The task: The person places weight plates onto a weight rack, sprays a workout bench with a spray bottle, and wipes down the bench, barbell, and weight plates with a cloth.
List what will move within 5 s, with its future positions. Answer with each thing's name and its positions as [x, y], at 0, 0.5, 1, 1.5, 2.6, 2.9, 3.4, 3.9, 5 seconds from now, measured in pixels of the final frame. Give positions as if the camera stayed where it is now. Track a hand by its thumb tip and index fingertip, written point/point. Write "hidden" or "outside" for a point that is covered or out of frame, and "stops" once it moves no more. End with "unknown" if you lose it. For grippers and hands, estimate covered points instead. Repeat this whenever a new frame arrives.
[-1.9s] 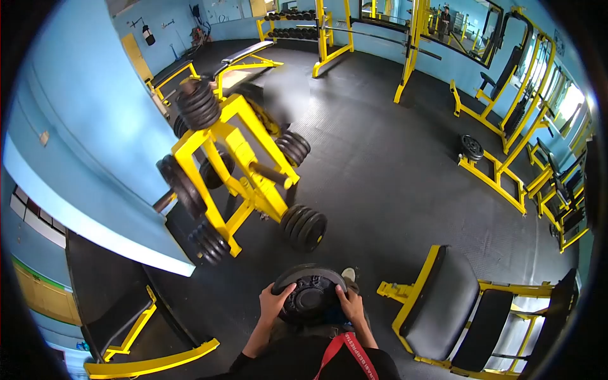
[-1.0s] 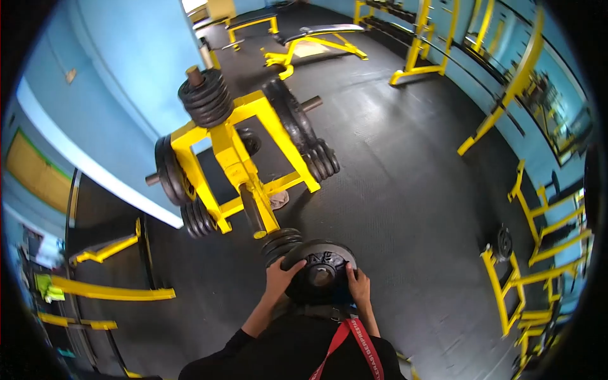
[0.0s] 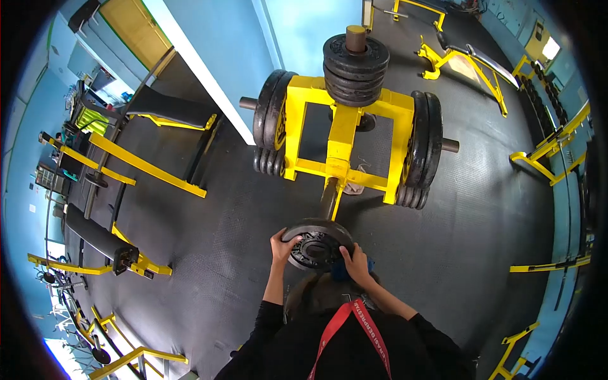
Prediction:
black weight plate: [317, 245] [317, 238] [322, 221] [331, 190] stops
blue and gray cloth: [344, 270] [348, 256] [350, 240] [355, 208] [305, 276] [162, 314] [137, 311] [97, 200] [106, 195]
left hand: [301, 236]/[290, 229] [302, 233]/[292, 225] [304, 221]/[299, 211] [314, 190]/[303, 182] [231, 282]/[231, 281] [172, 322]/[163, 313] [113, 293]/[116, 296] [79, 215]/[79, 215] [87, 171]/[91, 171]
right hand: [342, 246]/[351, 246] [338, 242]/[350, 235] [342, 225]/[352, 216] [346, 190]/[357, 183] [300, 242]/[310, 241] [149, 293]/[158, 301] [135, 288]/[143, 296] [96, 196]/[99, 191] [105, 191]/[107, 185]

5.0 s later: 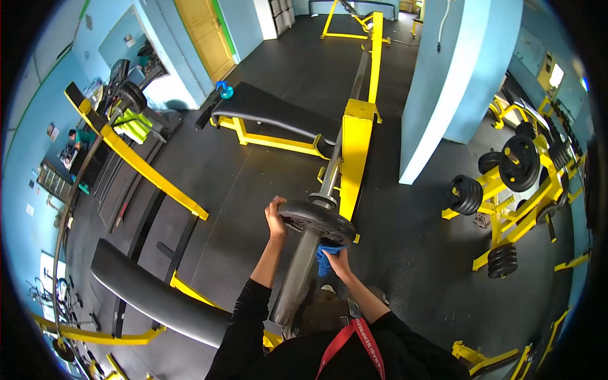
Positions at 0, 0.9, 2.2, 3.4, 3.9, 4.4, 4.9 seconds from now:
black weight plate: [316, 221] [318, 220] [294, 277] [358, 356] [458, 346] [531, 277] [548, 254]
blue and gray cloth: [328, 258] [345, 239] [334, 285] [384, 360] [457, 360] [526, 297] [540, 274]
left hand: [276, 198]/[288, 202] [272, 198]/[286, 209] [249, 262]/[262, 265] [315, 342]/[325, 337] [456, 324]/[447, 325] [531, 263]/[524, 261] [551, 243]/[545, 242]
right hand: [322, 250]/[329, 238] [334, 237]/[343, 223] [320, 293]/[327, 276] [379, 367]/[388, 359] [457, 359]/[457, 357] [528, 293]/[526, 296] [542, 271]/[540, 273]

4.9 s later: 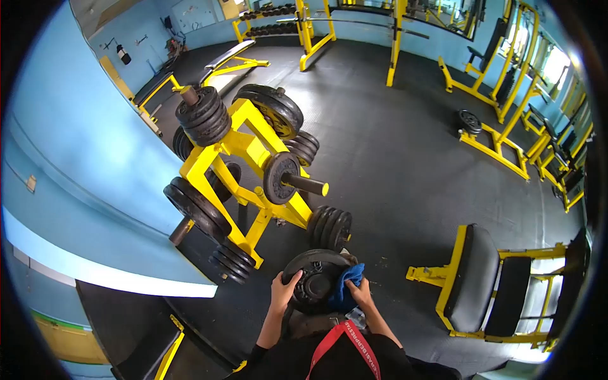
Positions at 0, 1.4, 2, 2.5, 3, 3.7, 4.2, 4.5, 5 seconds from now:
black weight plate: [317, 281] [311, 176] [287, 171] [287, 173] [288, 186] hidden hidden hidden hidden
blue and gray cloth: [348, 285] [333, 179] [314, 173] [314, 175] [309, 290] outside hidden hidden hidden
left hand: [299, 272]/[294, 273] [306, 184]/[294, 187] [289, 181]/[256, 183] [285, 180]/[258, 186] [320, 294]/[307, 300] outside unknown
right hand: [345, 280]/[347, 279] [330, 181]/[328, 179] [312, 172]/[306, 169] [309, 171]/[307, 173] [307, 244]/[305, 244] outside outside outside unknown

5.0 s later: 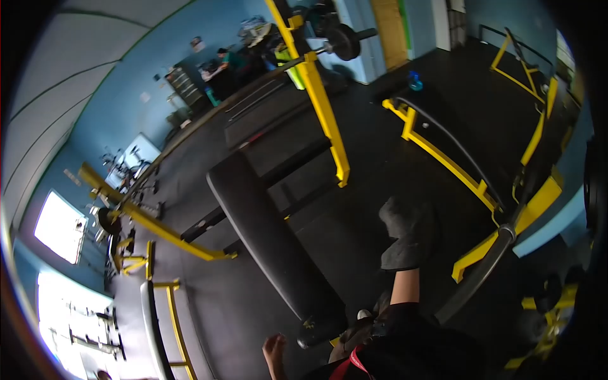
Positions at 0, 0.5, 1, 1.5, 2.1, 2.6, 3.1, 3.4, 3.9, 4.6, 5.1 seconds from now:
blue and gray cloth: [409, 233] [455, 206] [432, 152] [391, 87] [391, 59] [393, 59] [406, 89] [414, 120] [365, 167] [294, 229] [300, 322]
blue spray bottle: [415, 83] [415, 83] [415, 83] [415, 83] [415, 83] [411, 81] [396, 109] [366, 127] [285, 160] [298, 191] [315, 230]
left hand: [281, 336]/[281, 334] [356, 214]/[353, 205] [409, 135]/[414, 144] [399, 82]/[396, 78] [396, 59]/[391, 56] [391, 59]/[386, 59] [397, 86]/[393, 87] [397, 118]/[395, 120] [347, 167]/[347, 172] [280, 227]/[278, 234] [282, 318]/[279, 324]
right hand: [390, 250]/[395, 238] [454, 185]/[462, 179] [423, 146]/[426, 139] [398, 87]/[397, 85] [417, 76]/[422, 76] [407, 75]/[405, 73] [392, 100]/[383, 100] [358, 111]/[347, 113] [268, 147]/[267, 150] [281, 191]/[279, 194] [302, 239]/[300, 243]

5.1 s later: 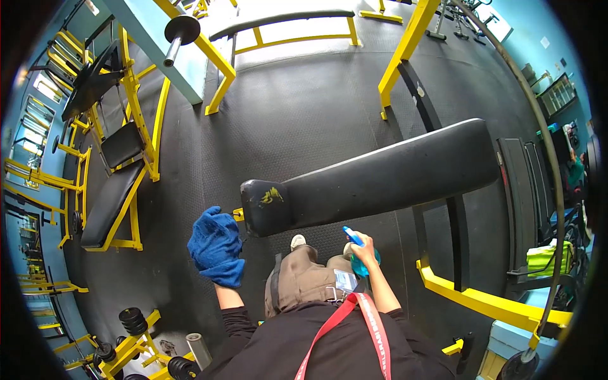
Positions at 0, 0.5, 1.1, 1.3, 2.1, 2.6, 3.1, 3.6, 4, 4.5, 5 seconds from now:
blue and gray cloth: [217, 246] [216, 234] [329, 233] [373, 237] [431, 226] [418, 208] [431, 216] [484, 166] [476, 132] [485, 173] [468, 140]
blue spray bottle: [363, 256] [330, 251] [442, 247] [464, 256] [473, 271] [478, 276] stops
left hand: [229, 223]/[222, 217] [230, 213]/[224, 208] [348, 216]/[344, 208] [390, 224]/[386, 216] [440, 218]/[439, 208] [433, 202]/[433, 190] [423, 210]/[424, 209] [440, 182]/[426, 148] [442, 180]/[422, 144] unknown
right hand: [354, 243]/[352, 238] [320, 240]/[316, 234] [464, 242]/[469, 235] [487, 251]/[490, 251] [482, 267]/[489, 282] [428, 209]/[423, 203] [443, 218]/[443, 213] [479, 161]/[497, 157] [477, 113]/[483, 114] [477, 171]/[484, 157] [451, 124]/[457, 116]

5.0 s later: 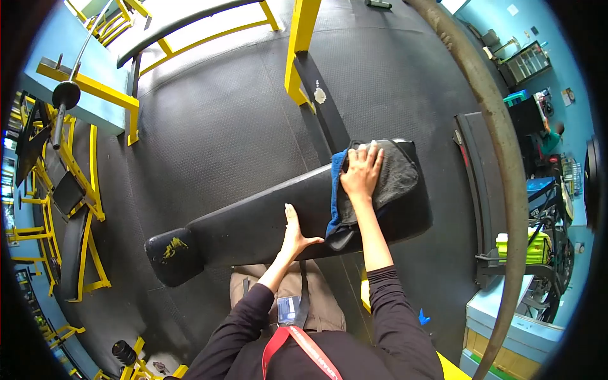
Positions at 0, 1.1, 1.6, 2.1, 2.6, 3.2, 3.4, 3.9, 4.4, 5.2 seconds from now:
blue and gray cloth: [371, 188] [372, 225] [273, 242] [213, 253] [231, 242] [218, 237] [201, 237] [195, 231] [338, 174] [385, 224]
left hand: [323, 245]/[289, 206] [285, 264]/[269, 241] [164, 255]/[148, 261] [159, 248]/[145, 255] [159, 249]/[145, 255] [158, 247]/[144, 254] [158, 247]/[144, 253] [158, 246]/[144, 253] [172, 244]/[156, 243] [263, 227]/[252, 211]
right hand: [341, 165]/[353, 150] [347, 249]/[348, 216] [269, 260]/[250, 250] [210, 262]/[200, 254] [240, 239]/[232, 218] [215, 229]/[210, 206] [197, 227]/[199, 215] [198, 226]/[204, 214] [354, 168]/[363, 142] [401, 237]/[425, 227]

